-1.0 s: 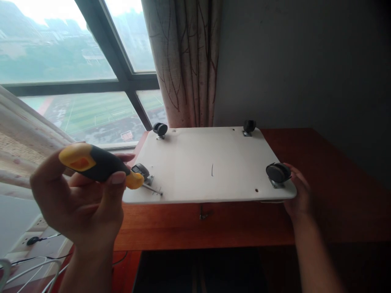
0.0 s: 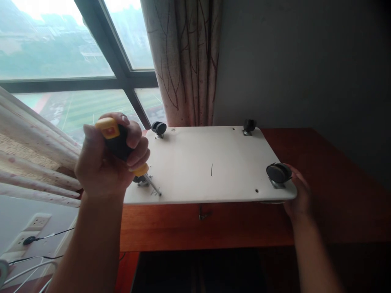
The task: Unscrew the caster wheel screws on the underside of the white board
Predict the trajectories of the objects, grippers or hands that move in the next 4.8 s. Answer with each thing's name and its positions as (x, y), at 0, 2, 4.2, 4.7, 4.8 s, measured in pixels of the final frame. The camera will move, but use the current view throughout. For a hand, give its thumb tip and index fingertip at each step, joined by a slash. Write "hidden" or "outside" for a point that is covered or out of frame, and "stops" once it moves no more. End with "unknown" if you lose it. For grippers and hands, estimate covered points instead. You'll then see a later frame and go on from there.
yellow and black screwdriver: (125, 151) (123, 160) hidden (124, 155) (125, 154)
left hand: (82, 121)/(126, 126) (127, 149)/(103, 128) unknown

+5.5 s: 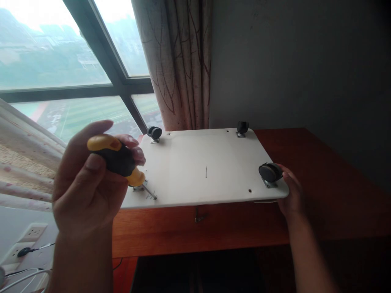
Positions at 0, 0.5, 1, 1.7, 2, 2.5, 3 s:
yellow and black screwdriver: (123, 163) (116, 162) (111, 166) (111, 170) (106, 171) (110, 172) (112, 172)
left hand: (105, 157)/(108, 127) (67, 154)/(112, 132) (132, 165)/(102, 153) (97, 175)/(94, 155) (95, 176)/(93, 154) (94, 178)/(109, 153) (96, 180)/(111, 155)

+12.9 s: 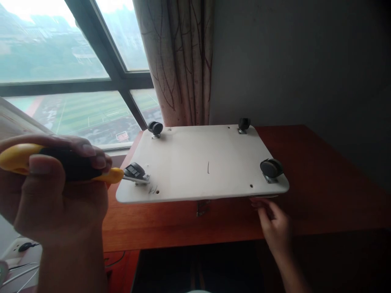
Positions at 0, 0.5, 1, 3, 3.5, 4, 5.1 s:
yellow and black screwdriver: hidden (121, 104) (156, 94) hidden (164, 98) (161, 97) (153, 98)
right hand: (258, 205)/(255, 201) (294, 173)/(279, 167) (289, 177)/(278, 168) stops

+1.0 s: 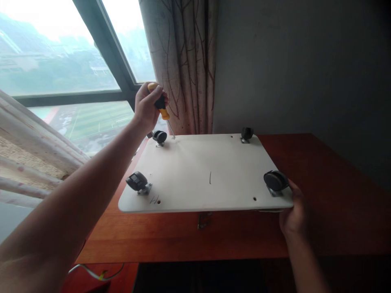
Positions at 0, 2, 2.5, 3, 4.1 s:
yellow and black screwdriver: (161, 106) hidden (169, 108) (166, 108) (159, 109)

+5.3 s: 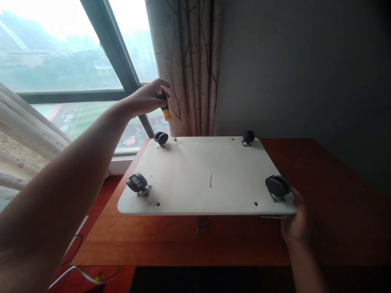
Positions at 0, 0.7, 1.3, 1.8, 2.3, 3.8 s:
left hand: (167, 104)/(171, 90) (174, 106)/(172, 81) (172, 103)/(173, 83) (172, 103)/(171, 88) (170, 104)/(169, 82) unknown

